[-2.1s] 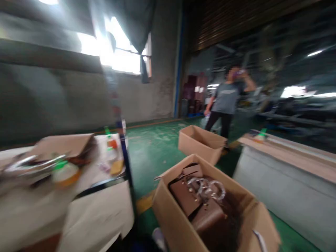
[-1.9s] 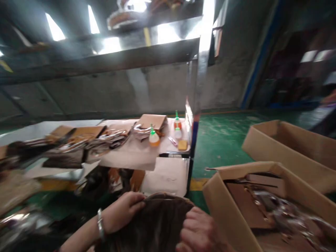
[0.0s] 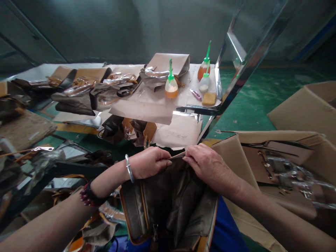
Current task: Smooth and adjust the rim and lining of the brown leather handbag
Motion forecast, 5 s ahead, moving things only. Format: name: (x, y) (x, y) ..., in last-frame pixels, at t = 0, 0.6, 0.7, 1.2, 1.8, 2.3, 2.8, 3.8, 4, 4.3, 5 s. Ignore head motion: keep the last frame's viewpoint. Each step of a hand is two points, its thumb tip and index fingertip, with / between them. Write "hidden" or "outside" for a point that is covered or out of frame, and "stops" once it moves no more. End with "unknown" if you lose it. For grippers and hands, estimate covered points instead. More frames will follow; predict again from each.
brown leather handbag with dark lining: (169, 203) (168, 204) (169, 204) (169, 207) (174, 207) (175, 202) (171, 193) (183, 202) (180, 202) (182, 209) (183, 228)
left hand: (172, 164)/(168, 170) (173, 166)/(169, 174) (174, 167)/(169, 174) (177, 168)/(170, 176) (171, 179)/(165, 180) (189, 165)/(191, 166) (184, 161)/(185, 161) (170, 182)/(177, 178) (169, 181)/(177, 177) (169, 183)/(175, 179) (172, 189)/(179, 184)
right hand: (186, 158)/(190, 162) (187, 157)/(190, 161) (187, 157)/(190, 161) (188, 158)/(185, 156) (188, 157)/(189, 161) (189, 156)/(189, 159) (197, 165)/(200, 144) (203, 172)/(191, 157) (194, 168)/(181, 155) (189, 167)/(184, 168) (189, 164)/(193, 167)

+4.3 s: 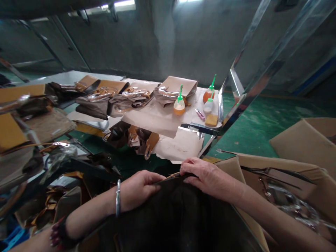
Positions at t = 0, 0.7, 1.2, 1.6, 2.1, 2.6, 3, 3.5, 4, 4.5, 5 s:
brown leather handbag with dark lining: (178, 218) (178, 237) (183, 239) (187, 235) (183, 226) (184, 225) (186, 225) (184, 233) (184, 229) (184, 215) (185, 204)
left hand: (170, 191)/(175, 190) (172, 196)/(178, 195) (175, 198)/(179, 194) (174, 198)/(182, 194) (181, 190)/(179, 194) (180, 186)/(180, 188) (176, 181)/(174, 184) (179, 181)/(176, 184) (184, 181)/(176, 185) (178, 181)/(176, 184) (181, 182)/(179, 186)
right hand: (188, 180)/(184, 180) (189, 178)/(192, 181) (189, 179)/(193, 182) (190, 177)/(185, 172) (191, 182)/(189, 188) (192, 186)/(187, 182) (197, 184)/(197, 187) (194, 183)/(198, 189) (191, 184)/(194, 185) (189, 182)/(190, 181) (188, 180)/(192, 183)

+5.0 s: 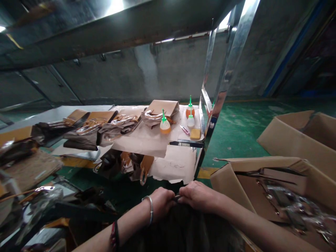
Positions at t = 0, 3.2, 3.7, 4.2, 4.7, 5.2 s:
brown leather handbag with dark lining: (181, 230) (179, 229) (188, 215) (174, 237) (189, 233) (188, 230)
right hand: (180, 201)/(185, 203) (218, 227)/(207, 215) (219, 213)/(211, 202) (210, 247)/(202, 242) (218, 243)/(207, 236) (216, 234)/(207, 229)

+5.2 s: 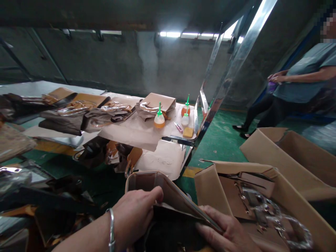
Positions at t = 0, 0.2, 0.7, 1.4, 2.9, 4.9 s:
brown leather handbag with dark lining: (171, 220) (171, 219) (163, 217) (164, 224) (163, 228) (151, 219)
left hand: (148, 207)/(158, 208) (155, 199)/(161, 205) (169, 225)/(167, 208) (170, 193)/(160, 203) (171, 193)/(161, 204) (161, 186)/(156, 188)
right hand: (198, 225)/(189, 220) (201, 226)/(196, 215) (193, 215)/(184, 215) (187, 217)/(183, 219) (184, 219)/(188, 228) unknown

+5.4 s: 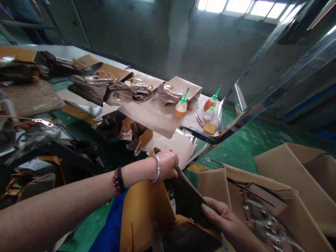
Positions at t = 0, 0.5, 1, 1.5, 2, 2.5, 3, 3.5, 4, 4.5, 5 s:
brown leather handbag with dark lining: (165, 209) (165, 209) (166, 213) (168, 211) (169, 211) (170, 211) (162, 219) (164, 218) (161, 212) (156, 193) (163, 206)
left hand: (175, 177)/(169, 176) (175, 174)/(171, 174) (175, 171)/(171, 171) (178, 171)/(173, 171) (179, 170)/(175, 170) (177, 175)/(173, 177) (167, 174)/(163, 176) (168, 168)/(165, 172) (169, 169)/(166, 173) (145, 190)/(141, 189) (163, 195)/(159, 184)
right hand: (202, 207)/(191, 206) (201, 205)/(191, 204) (193, 199)/(196, 209) (190, 188)/(191, 196) (188, 186)/(192, 196) (181, 178)/(186, 188) (179, 183)/(181, 193) (178, 182)/(181, 192) (173, 180)/(178, 188) (176, 170)/(174, 183) (177, 178)/(172, 190)

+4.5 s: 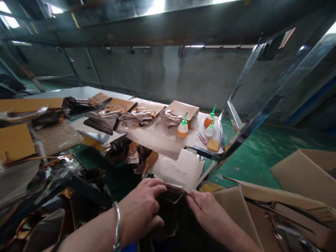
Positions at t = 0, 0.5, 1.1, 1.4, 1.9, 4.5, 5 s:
brown leather handbag with dark lining: (171, 224) (179, 238) outside outside outside (171, 246) (157, 250)
left hand: (160, 221)/(155, 220) (178, 225)/(173, 212) (171, 195)/(168, 200) (174, 196)/(174, 201) (175, 193)/(175, 195) (161, 233)/(166, 232) (160, 232)/(169, 223)
right hand: (187, 196)/(187, 210) (189, 205)/(186, 220) (186, 205)/(191, 221) (188, 201)/(190, 213) (184, 200)/(177, 191) (193, 242)/(194, 243) (180, 234)/(178, 247)

